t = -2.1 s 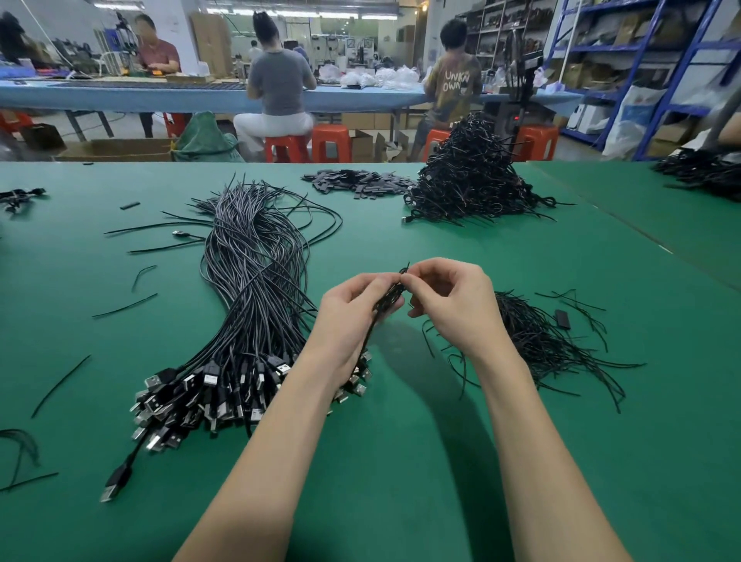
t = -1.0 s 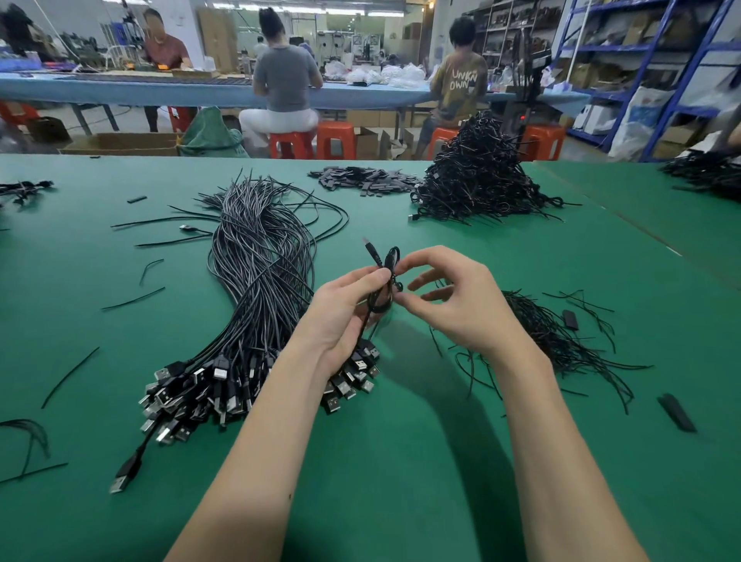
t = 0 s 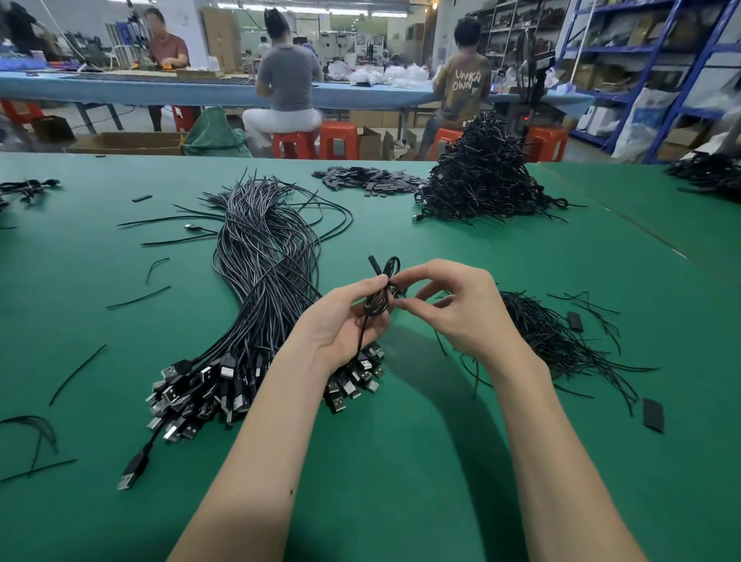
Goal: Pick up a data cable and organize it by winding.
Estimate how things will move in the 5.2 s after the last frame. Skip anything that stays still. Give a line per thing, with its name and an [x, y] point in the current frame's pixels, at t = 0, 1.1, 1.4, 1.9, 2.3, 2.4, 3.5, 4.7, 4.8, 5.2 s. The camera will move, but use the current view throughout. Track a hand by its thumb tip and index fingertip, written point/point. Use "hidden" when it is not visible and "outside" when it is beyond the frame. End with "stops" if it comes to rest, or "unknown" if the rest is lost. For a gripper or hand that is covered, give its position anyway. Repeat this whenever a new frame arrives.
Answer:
black USB cable: [381, 292] [379, 290] [380, 291] [376, 286] [377, 288] [379, 287] [405, 273] [399, 238] stops
black USB cable: hidden hidden hidden hidden hidden hidden hidden [363, 340] [366, 345] [399, 317]
left hand: [392, 285]/[392, 289] [389, 281]/[392, 287] [391, 282]/[394, 285] [383, 276]/[387, 278] [386, 281]/[392, 282] [387, 279]/[390, 279] [396, 284]/[395, 274] [375, 276]/[389, 294] [379, 278]/[391, 298] [404, 290]/[399, 321]
right hand: [396, 301]/[394, 283] [400, 282]/[398, 270] [399, 285]/[398, 284] [399, 296]/[394, 279] [394, 293]/[393, 287] [397, 286]/[397, 285] [423, 310]/[417, 317] [372, 344]/[371, 336] [370, 351]/[367, 342] [403, 326]/[397, 322]

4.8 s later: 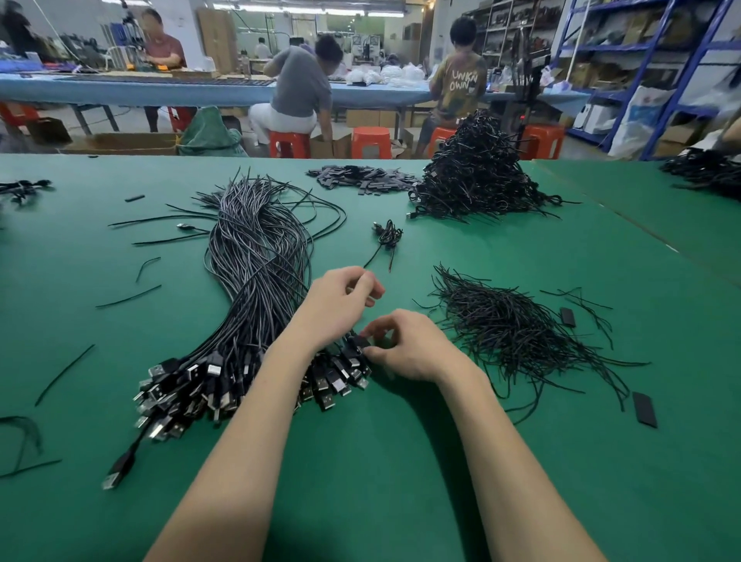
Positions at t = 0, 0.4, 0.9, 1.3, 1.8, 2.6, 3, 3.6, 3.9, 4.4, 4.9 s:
black USB cable: [357, 342] [389, 313] [399, 305] [415, 341] [453, 275] [413, 298] [371, 293] [392, 300] [376, 278] [367, 289] [375, 292]
left hand: [369, 274]/[381, 295] [394, 286]/[390, 317] [373, 222]/[387, 255] [324, 238]/[331, 251] [392, 261]/[399, 282] [387, 268]/[414, 292] [355, 242]/[388, 242] [392, 289]/[412, 315] [366, 254]/[397, 264] [356, 255]/[373, 263] [365, 259]/[385, 269]
right hand: [361, 348]/[358, 339] [394, 322]/[388, 318] [417, 261]/[368, 314] [416, 348]/[411, 366] [450, 269]/[441, 260] [432, 279]/[441, 281] [380, 329]/[367, 317] [438, 277]/[433, 267] [385, 306]/[374, 302] [462, 320]/[472, 295] [510, 310]/[493, 295]

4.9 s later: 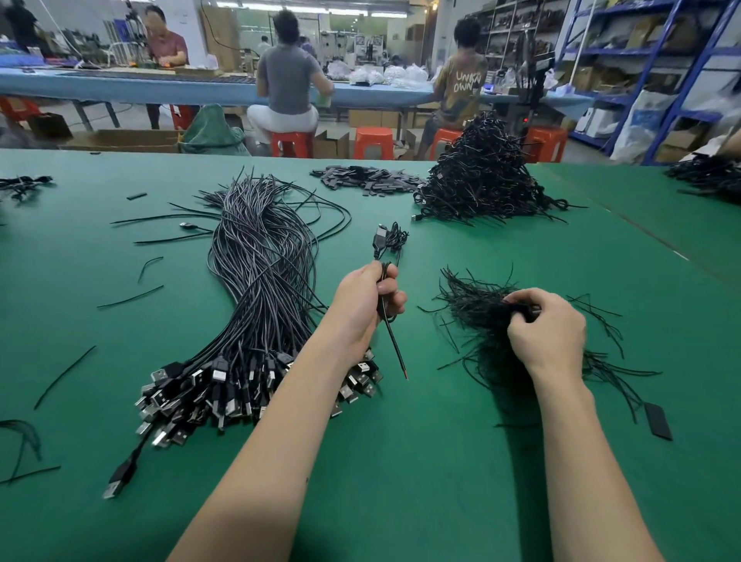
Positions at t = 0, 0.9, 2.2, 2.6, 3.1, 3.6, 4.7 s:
black USB cable: [383, 297] [383, 297] [382, 298] [383, 297] [391, 288] [400, 294] [424, 291]
black twist tie: hidden [522, 270] [507, 259] [507, 272] [413, 239] [425, 290] hidden
left hand: [374, 263]/[394, 273] [375, 265]/[394, 274] [373, 266]/[392, 273] [375, 265]/[392, 274] [385, 260]/[401, 264] [397, 268]/[408, 286] [408, 299]/[420, 266]
right hand: [521, 317]/[503, 301] [523, 279]/[516, 272] [529, 262]/[528, 264] [508, 273]/[505, 272] [423, 245]/[428, 239] [423, 275]/[406, 283] [412, 258]/[424, 275]

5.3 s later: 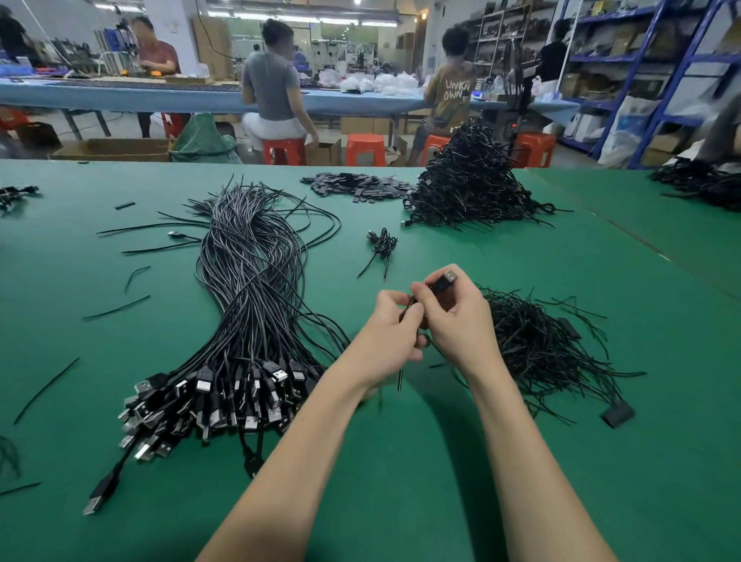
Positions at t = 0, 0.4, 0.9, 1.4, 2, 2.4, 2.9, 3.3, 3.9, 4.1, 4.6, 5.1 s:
black USB cable: [416, 306] [410, 308] [376, 293] [383, 296] [375, 304] [368, 278] [416, 335] [398, 319] [382, 296] [379, 304] [392, 292] [371, 289]
black twist tie: hidden hidden [416, 300] [372, 274] [362, 285] [363, 284] [412, 319] [396, 304] [388, 288] [389, 290] [399, 293] [378, 287]
left hand: [419, 302]/[416, 301] [395, 311]/[400, 318] [364, 302]/[368, 303] [375, 299]/[380, 300] [360, 286]/[367, 300] [354, 278]/[357, 291] [413, 321]/[401, 331] [402, 310]/[393, 310] [387, 298]/[380, 295] [388, 302]/[385, 293] [394, 294]/[384, 272] [374, 288]/[370, 276]
right hand: [415, 283]/[426, 294] [403, 292]/[411, 302] [419, 290]/[404, 275] [389, 275]/[387, 259] [384, 293]/[370, 285] [379, 293]/[385, 283] [421, 326]/[424, 308] [400, 306]/[413, 293] [389, 290]/[394, 296] [394, 294]/[393, 298] [395, 295]/[396, 300] [386, 286]/[386, 291]

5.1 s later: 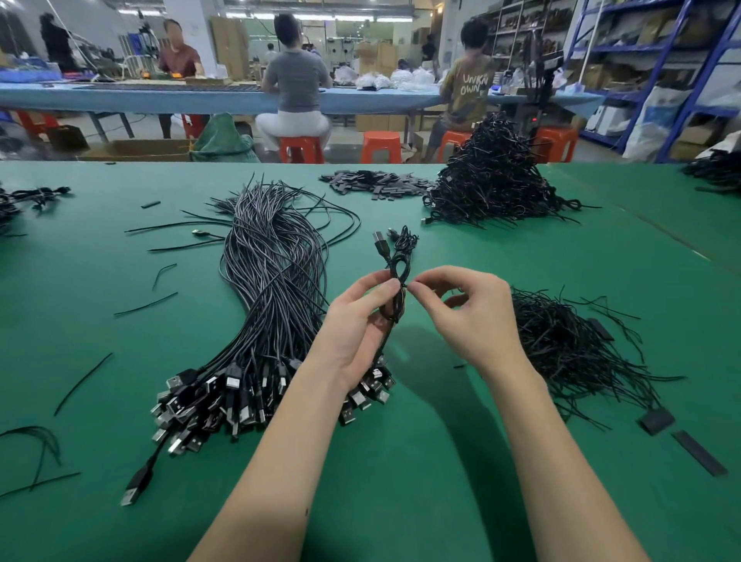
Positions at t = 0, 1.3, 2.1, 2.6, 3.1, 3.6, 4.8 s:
black USB cable: [397, 287] [395, 293] [398, 297] [392, 304] [409, 283] [391, 241] [401, 243]
left hand: [399, 286]/[395, 275] [399, 289]/[396, 284] [398, 293]/[398, 290] [398, 299]/[403, 297] [409, 291]/[399, 285] [380, 247]/[377, 244] [388, 292]/[395, 312]
right hand: [412, 285]/[412, 289] [421, 304]/[423, 283] [413, 316]/[413, 297] [403, 308]/[406, 295] [411, 294]/[410, 305] [411, 304]/[399, 318] [375, 334]/[388, 348]

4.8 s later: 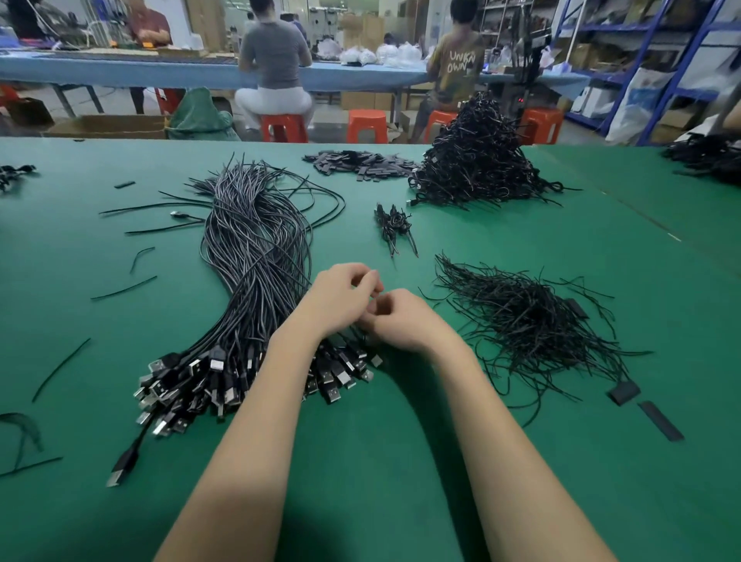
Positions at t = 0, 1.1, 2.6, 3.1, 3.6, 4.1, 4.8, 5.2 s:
black USB cable: [369, 317] [396, 291] [379, 278] [375, 256] [364, 266] [378, 263] [384, 258] [397, 258]
left hand: [372, 274]/[380, 294] [378, 217]/[383, 243] [386, 240]/[418, 278] [361, 221]/[400, 233] [368, 226]/[403, 249] [371, 230]/[403, 250] [383, 229]/[410, 249] [381, 225]/[385, 248]
right hand: [360, 316]/[373, 329] [403, 244]/[359, 277] [413, 271]/[428, 260] [383, 273]/[386, 260] [390, 280]/[419, 274] [394, 259]/[390, 254] [386, 284]/[385, 280] [427, 240]/[412, 241]

